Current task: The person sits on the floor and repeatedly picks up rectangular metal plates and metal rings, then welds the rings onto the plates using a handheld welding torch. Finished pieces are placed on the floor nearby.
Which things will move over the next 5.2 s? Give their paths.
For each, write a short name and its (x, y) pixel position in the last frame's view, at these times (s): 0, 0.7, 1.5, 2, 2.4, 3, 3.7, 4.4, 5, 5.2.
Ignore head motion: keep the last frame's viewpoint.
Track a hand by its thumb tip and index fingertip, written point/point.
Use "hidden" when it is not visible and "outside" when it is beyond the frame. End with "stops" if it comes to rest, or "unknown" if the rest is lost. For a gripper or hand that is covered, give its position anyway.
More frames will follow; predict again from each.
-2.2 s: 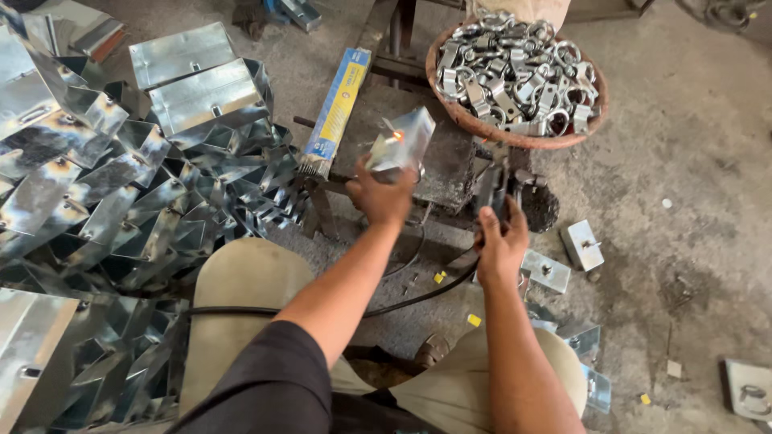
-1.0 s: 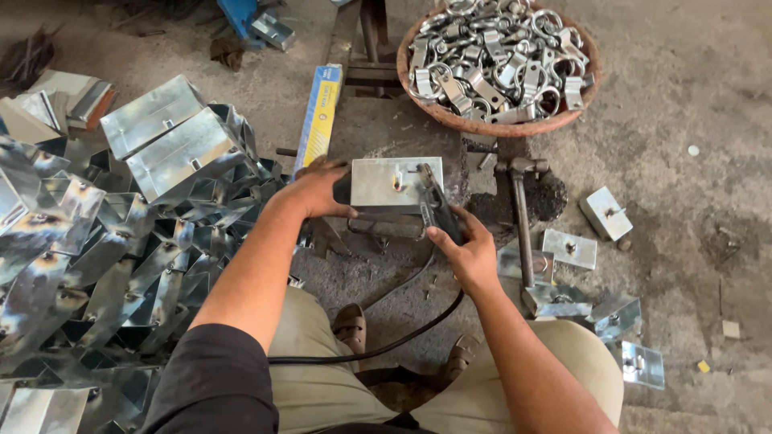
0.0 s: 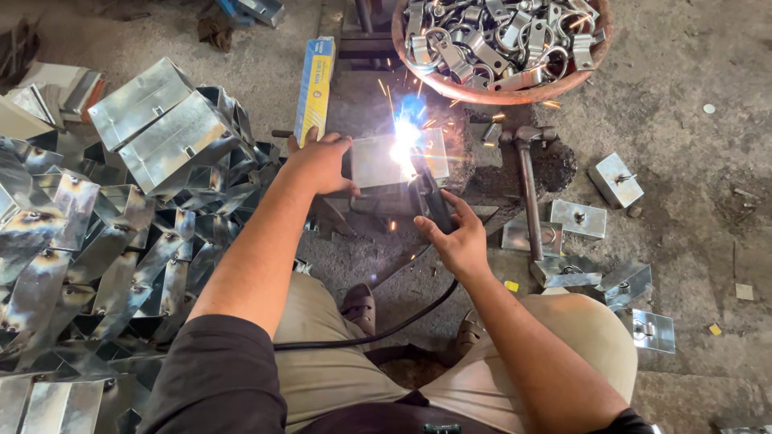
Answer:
rectangular metal tray plate with welded ring: (398, 158) (400, 156) (415, 160) stops
black welding electrode holder with cable: (429, 197) (426, 192) (447, 178) (395, 207) (396, 207) (401, 204) (402, 198) (613, 175) (703, 403) (692, 411)
left hand: (355, 199)/(348, 139) (358, 196)/(349, 138) (420, 308)/(435, 278) (425, 309)/(436, 278) (430, 306)/(444, 279) (430, 304)/(440, 270) (431, 302)/(442, 266) (395, 234)/(394, 203) (381, 178)/(376, 148) (417, 190)/(432, 158)
right hand: (418, 221)/(441, 194) (412, 221)/(440, 191) (437, 223)/(440, 197) (401, 243)/(394, 224) (399, 239)/(393, 220) (401, 236)/(398, 216) (404, 230)/(401, 211) (620, 222)/(592, 178) (724, 400)/(675, 381) (717, 413)/(666, 390)

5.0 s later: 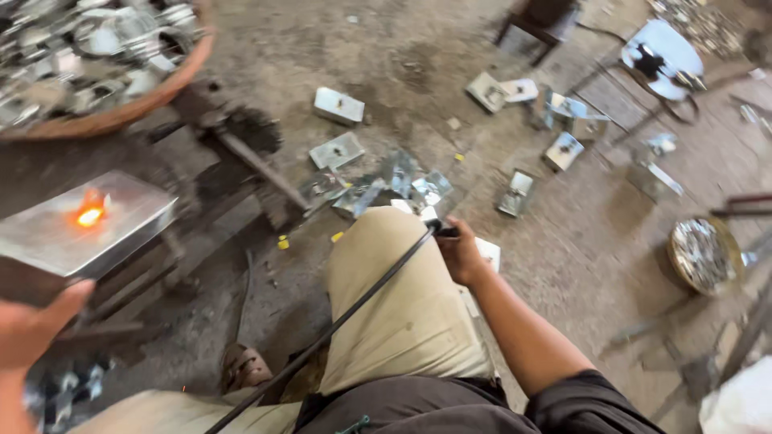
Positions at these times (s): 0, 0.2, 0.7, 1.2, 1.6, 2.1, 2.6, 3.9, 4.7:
rectangular metal tray plate with welded ring: (87, 223) (84, 245) (588, 90) hidden hidden hidden hidden hidden hidden
black welding electrode holder with cable: (444, 230) (447, 239) (442, 241) (436, 202) (385, 171) (255, 235) (252, 247) (232, 264) (265, 239)
thin welding rod: hidden hidden hidden hidden hidden hidden hidden outside (151, 309)
left hand: (79, 293)/(37, 270) (125, 274)/(114, 231) (495, 134)/(448, 52) (157, 312)/(125, 287) outside/(136, 409) outside outside outside (166, 363)/(159, 333)
right hand: (449, 219)/(426, 232) (456, 228)/(431, 240) (452, 234)/(423, 246) (459, 203)/(443, 200) (402, 219)/(363, 172) (242, 253)/(243, 213) (247, 273)/(240, 230) (231, 290)/(231, 246) (266, 263)/(267, 229)

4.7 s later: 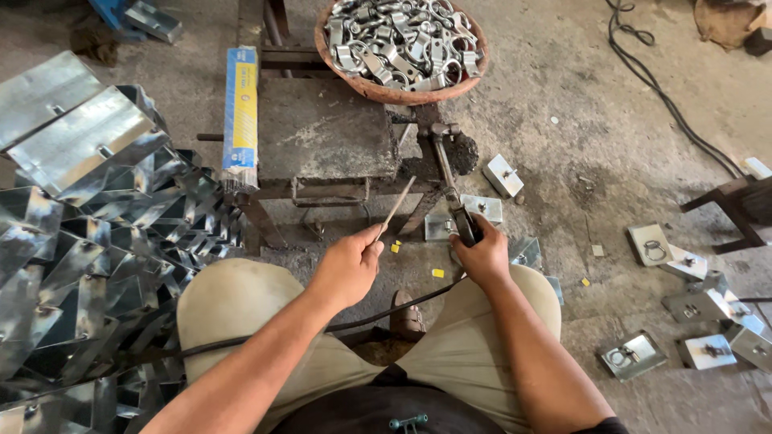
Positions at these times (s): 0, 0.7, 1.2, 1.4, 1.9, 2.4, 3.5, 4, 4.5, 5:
black welding electrode holder with cable: (463, 222) (454, 226) (470, 249) (462, 280) hidden hidden (570, 324) (570, 324) (570, 324) hidden
thin welding rod: (396, 207) (412, 224) (370, 198) (405, 197) hidden hidden hidden hidden hidden hidden
slotted rectangular metal tray plate: (82, 140) (82, 140) (82, 140) (82, 140) (82, 140) (69, 141) (331, 174) stops
metal ring with clip: hidden hidden hidden hidden hidden hidden hidden hidden (475, 92) (382, 166)
left hand: (380, 244)/(384, 225) (381, 256)/(393, 231) (330, 204)/(323, 198) (336, 186)/(330, 176) (297, 348)/(290, 338) (142, 162)/(106, 143) (357, 172)/(342, 177) (458, 114)/(443, 97) (479, 96)/(464, 93) (376, 147)/(377, 152)
right hand: (453, 237)/(468, 217) (442, 247)/(446, 242) (482, 247)/(462, 230) (479, 280)/(451, 264) (556, 252)/(556, 250) (569, 256)/(574, 260) (437, 188)/(432, 185) (404, 210)/(405, 201) (426, 192)/(429, 181) (414, 206)/(423, 187)

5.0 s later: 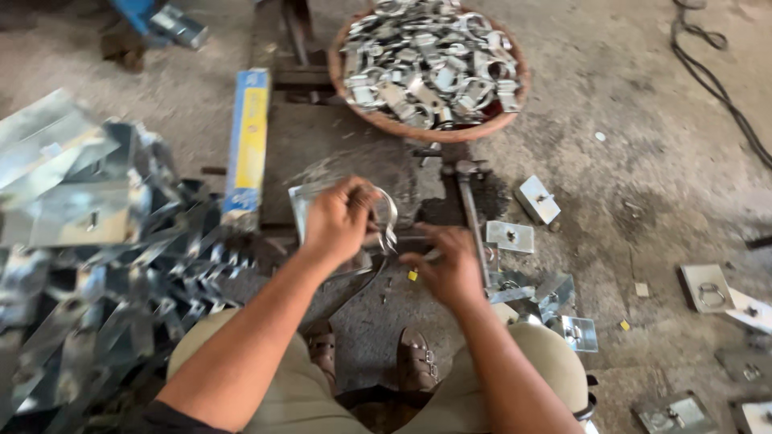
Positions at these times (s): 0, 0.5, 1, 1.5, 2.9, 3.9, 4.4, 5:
slotted rectangular metal tray plate: (316, 211) (316, 211) (316, 211) (316, 211) (340, 189) stops
metal ring with clip: (382, 217) (333, 204) (334, 205) (336, 204) (340, 181) (334, 176) (338, 177) (341, 179)
metal-handled hammer: (469, 203) (467, 197) (594, 207) (374, 253) (445, 208) stops
left hand: (376, 196)/(377, 200) (328, 180)/(326, 181) (335, 185)/(332, 182) (337, 193)/(333, 185) (338, 173)/(339, 166) (330, 169)/(326, 167) (333, 167)/(333, 162) (333, 168)/(333, 162)
right hand: (419, 254)/(430, 233) (469, 244)/(481, 228) (512, 269)/(525, 229) (409, 308)/(419, 278) (612, 324)/(609, 314) (560, 257)/(571, 267) (543, 265)/(558, 265) (547, 263)/(559, 265)

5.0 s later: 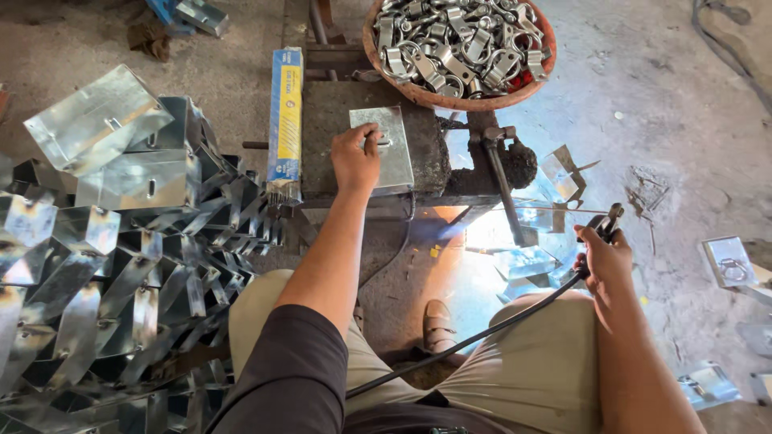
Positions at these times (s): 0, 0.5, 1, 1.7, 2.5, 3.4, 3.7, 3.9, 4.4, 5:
black welding electrode holder with cable: (601, 233) (644, 259) (510, 270) (503, 267) (514, 268) (504, 267) (502, 264) (514, 266) (503, 263) (501, 260)
thin welding rod: (557, 209) (511, 198) (450, 184) (447, 193) (454, 180) (452, 194) (446, 189) (455, 178) (444, 184) (445, 187)
right hand: (579, 228)/(591, 230) (614, 249)/(655, 245) (472, 279)/(509, 256) (466, 282)/(503, 264) (473, 282)/(508, 257) (467, 280)/(502, 262) (467, 278)/(502, 260) (472, 278)/(508, 255) (467, 275)/(501, 256) (465, 275)/(498, 257)

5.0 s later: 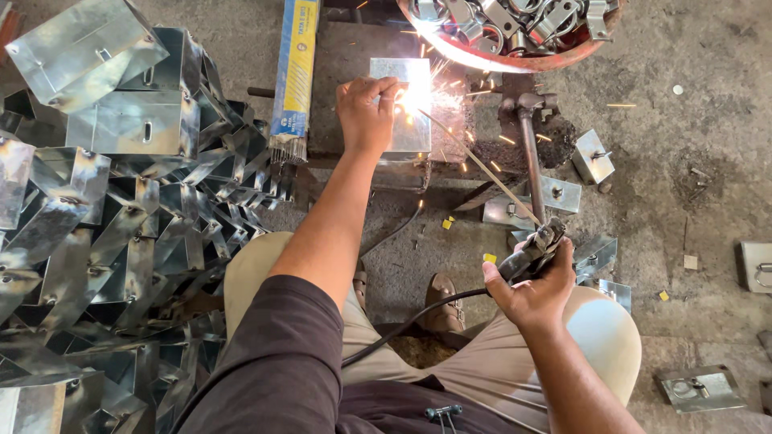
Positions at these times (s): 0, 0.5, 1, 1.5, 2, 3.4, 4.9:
black welding electrode holder with cable: (532, 252) (545, 251) (532, 250) (565, 244) (592, 241) (599, 255) (569, 241)
thin welding rod: (479, 164) (488, 152) (479, 160) (513, 133) hidden (602, 134) (528, 169)
slotted rectangular metal tray plate: (401, 106) (400, 105) (400, 104) (398, 103) (396, 107) (386, 96) (399, 125)
metal ring with clip: hidden hidden hidden hidden (399, 97) (383, 124) hidden
left hand: (393, 86)/(396, 84) (395, 88)/(394, 82) (394, 88)/(394, 82) (390, 83)/(386, 75) (421, 135)/(357, 110) (343, 147)/(421, 142) (351, 165)/(354, 89)
right hand: (489, 263)/(529, 248) (497, 261)/(541, 240) (490, 261)/(531, 242) (521, 249)/(566, 229) (575, 239)/(602, 217) (622, 245)/(629, 237) (540, 249)/(566, 223)

